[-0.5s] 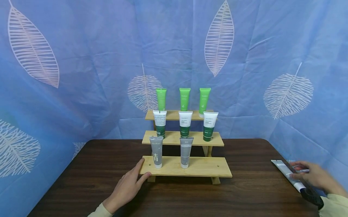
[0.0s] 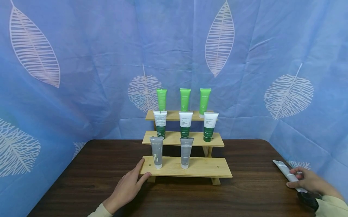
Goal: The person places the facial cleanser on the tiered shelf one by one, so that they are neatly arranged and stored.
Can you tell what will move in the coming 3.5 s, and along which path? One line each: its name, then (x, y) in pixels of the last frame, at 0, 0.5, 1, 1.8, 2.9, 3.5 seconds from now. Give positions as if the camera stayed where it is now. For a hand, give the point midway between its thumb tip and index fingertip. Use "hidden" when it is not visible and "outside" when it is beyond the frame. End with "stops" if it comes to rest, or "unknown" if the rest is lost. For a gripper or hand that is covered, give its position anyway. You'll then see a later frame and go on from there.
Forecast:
gray facial cleanser tube: (285, 170) (283, 166) (273, 139) (253, 130) (213, 148) (214, 151)

